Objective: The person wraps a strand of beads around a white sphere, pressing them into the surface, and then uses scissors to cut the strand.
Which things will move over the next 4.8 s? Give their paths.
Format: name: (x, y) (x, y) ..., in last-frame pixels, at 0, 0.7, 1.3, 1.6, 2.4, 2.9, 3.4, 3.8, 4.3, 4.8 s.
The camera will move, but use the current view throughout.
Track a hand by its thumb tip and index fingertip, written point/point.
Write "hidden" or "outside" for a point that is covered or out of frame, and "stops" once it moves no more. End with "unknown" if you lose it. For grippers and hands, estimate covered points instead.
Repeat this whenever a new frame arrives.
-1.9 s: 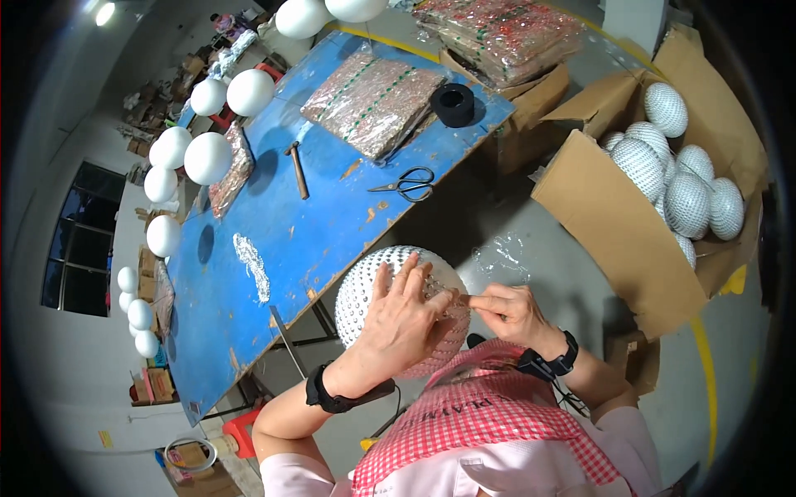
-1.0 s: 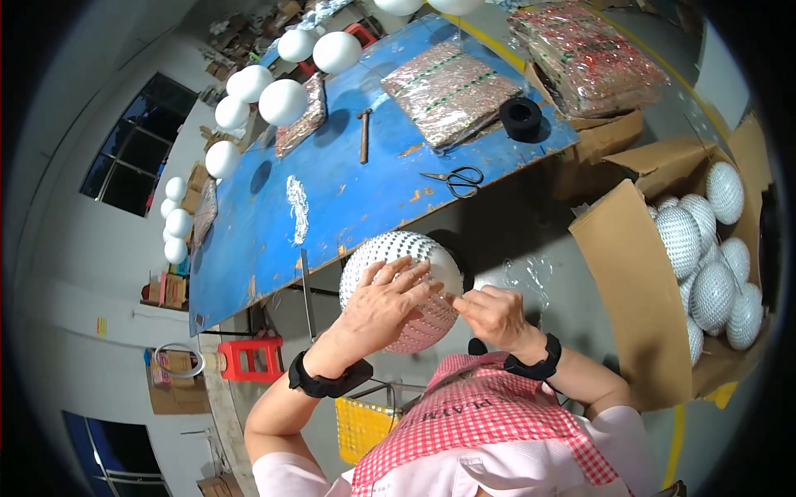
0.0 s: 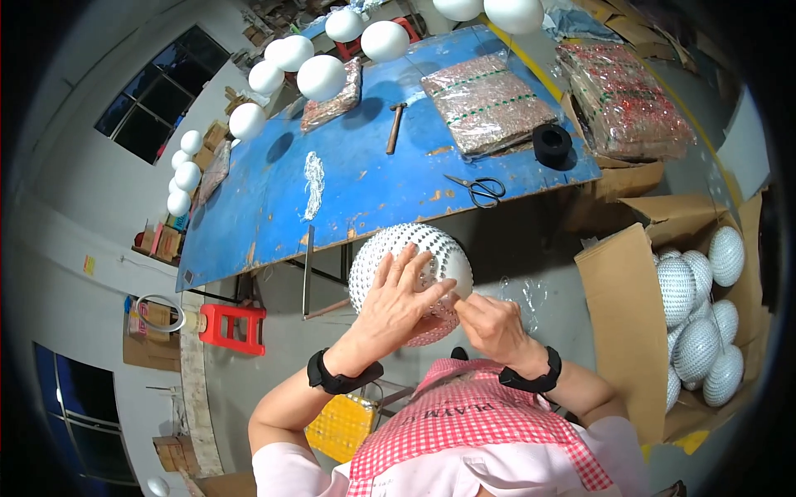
white sphere covered with silver beads: (410, 285) (406, 282) (402, 278) (400, 277) (402, 274) (403, 272) (406, 268) (405, 265) (405, 268) (417, 266)
strand of silver beads: (453, 299) (441, 291) (436, 281) (437, 279) (436, 272) (441, 268) (441, 259) (443, 252) (447, 249) (453, 254)
left hand: (439, 321)/(450, 283) (426, 312)/(439, 283) (427, 309)/(427, 268) (425, 303)/(431, 269) (425, 286)/(432, 258) (430, 294)/(423, 246) (429, 282)/(431, 241) (423, 264)/(430, 227) (429, 265)/(442, 234) (429, 265)/(448, 241)
right hand: (464, 316)/(459, 306) (464, 313)/(446, 294) (456, 304)/(442, 283) (451, 301)/(440, 277) (464, 296)/(443, 274) (468, 290)/(444, 267) (466, 280)/(446, 257) (462, 277)/(449, 255) (466, 271)/(456, 254) (468, 271)/(458, 257)

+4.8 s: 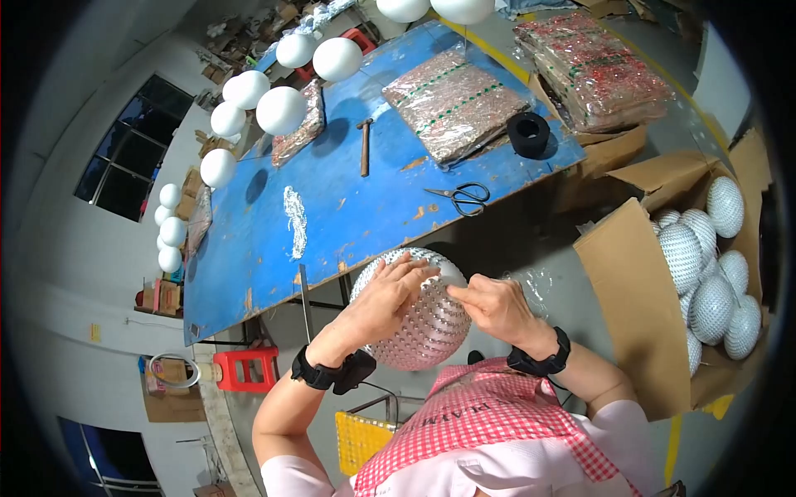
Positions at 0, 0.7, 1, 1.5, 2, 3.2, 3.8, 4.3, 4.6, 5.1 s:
strand of silver beads: (445, 288) (457, 300) (463, 304) (468, 308) (473, 312) (470, 316) (461, 317) (457, 319) (459, 326) (458, 329)
left hand: (422, 305)/(437, 275) (434, 315)/(445, 282) (444, 321)/(456, 286) (447, 328)/(459, 296) (442, 331)/(458, 302) (449, 340)/(463, 306) (446, 347)/(453, 294) (424, 347)/(427, 303) (442, 352)/(438, 298) (422, 350)/(430, 308)
right hand: (465, 302)/(451, 291) (478, 313)/(463, 302) (480, 316)/(465, 306) (480, 317)/(475, 313) (478, 314)/(479, 320) (472, 314)/(476, 323) (464, 316)/(470, 323) (461, 317)/(469, 320) (462, 327)/(474, 328) (463, 329)/(473, 326)

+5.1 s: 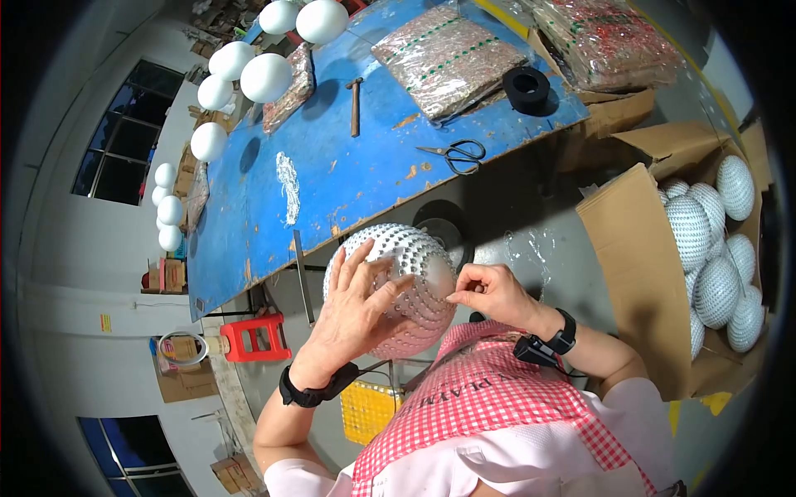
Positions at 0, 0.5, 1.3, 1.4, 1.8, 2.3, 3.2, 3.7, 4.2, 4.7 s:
white sphere covered with silver beads: (391, 291) (388, 292) (372, 291) (371, 290) (377, 288) (378, 284) (382, 277) (391, 280) (395, 281) (400, 286)
strand of silver beads: (445, 299) (450, 297) (437, 292) (432, 290) (427, 280) (430, 273) (423, 249) (430, 253) (437, 259) (447, 269)
left hand: (405, 323)/(410, 280) (425, 332)/(429, 293) (398, 318)/(411, 289) (393, 311)/(406, 280) (405, 310)/(418, 275) (400, 293)/(395, 253) (408, 290)/(392, 236) (407, 289)/(391, 239) (409, 291)/(393, 243) (418, 302)/(405, 241)
right hand: (450, 300)/(462, 297) (454, 296)/(461, 292) (444, 298)/(440, 288) (443, 298)/(438, 287) (455, 292)/(432, 287) (457, 283)/(433, 271) (449, 265)/(428, 250) (452, 265)/(439, 253) (458, 271)/(445, 260) (465, 280)/(451, 268)

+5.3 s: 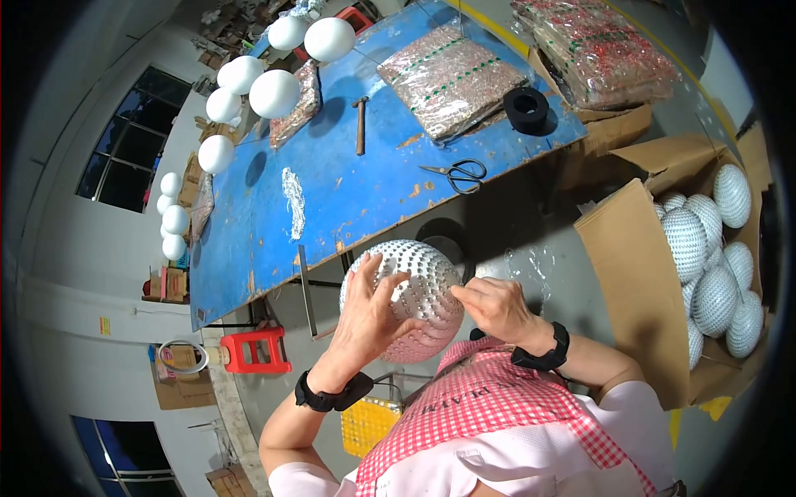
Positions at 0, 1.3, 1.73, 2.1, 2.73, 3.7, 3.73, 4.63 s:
white sphere covered with silver beads: (403, 301) (396, 304) (393, 304) (383, 307) (381, 307) (374, 304) (376, 303) (383, 294)
strand of silver beads: (449, 290) (441, 303) (438, 302) (430, 296) (426, 295) (426, 284) (427, 284) (425, 260)
left hand: (416, 323)/(406, 273) (408, 336)/(392, 283) (412, 343)/(397, 282) (401, 333)/(379, 269) (390, 303)/(380, 274) (390, 298)/(374, 262) (391, 300)/(376, 264) (400, 283)/(405, 252)
right hand: (465, 300)/(457, 292) (458, 313)/(449, 305) (458, 318)/(443, 304) (443, 305)/(436, 299) (441, 305)/(428, 298) (448, 298)/(429, 286) (448, 298)/(429, 285) (449, 272)/(433, 263)

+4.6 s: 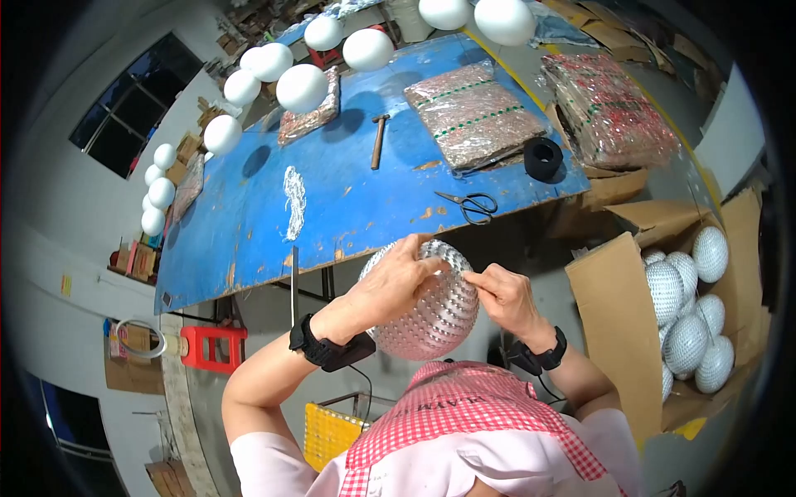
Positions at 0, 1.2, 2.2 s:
white sphere covered with silver beads: (419, 299) (430, 284) (432, 284)
left hand: (437, 291)/(447, 262) (450, 287)/(462, 276) (447, 289)/(466, 279)

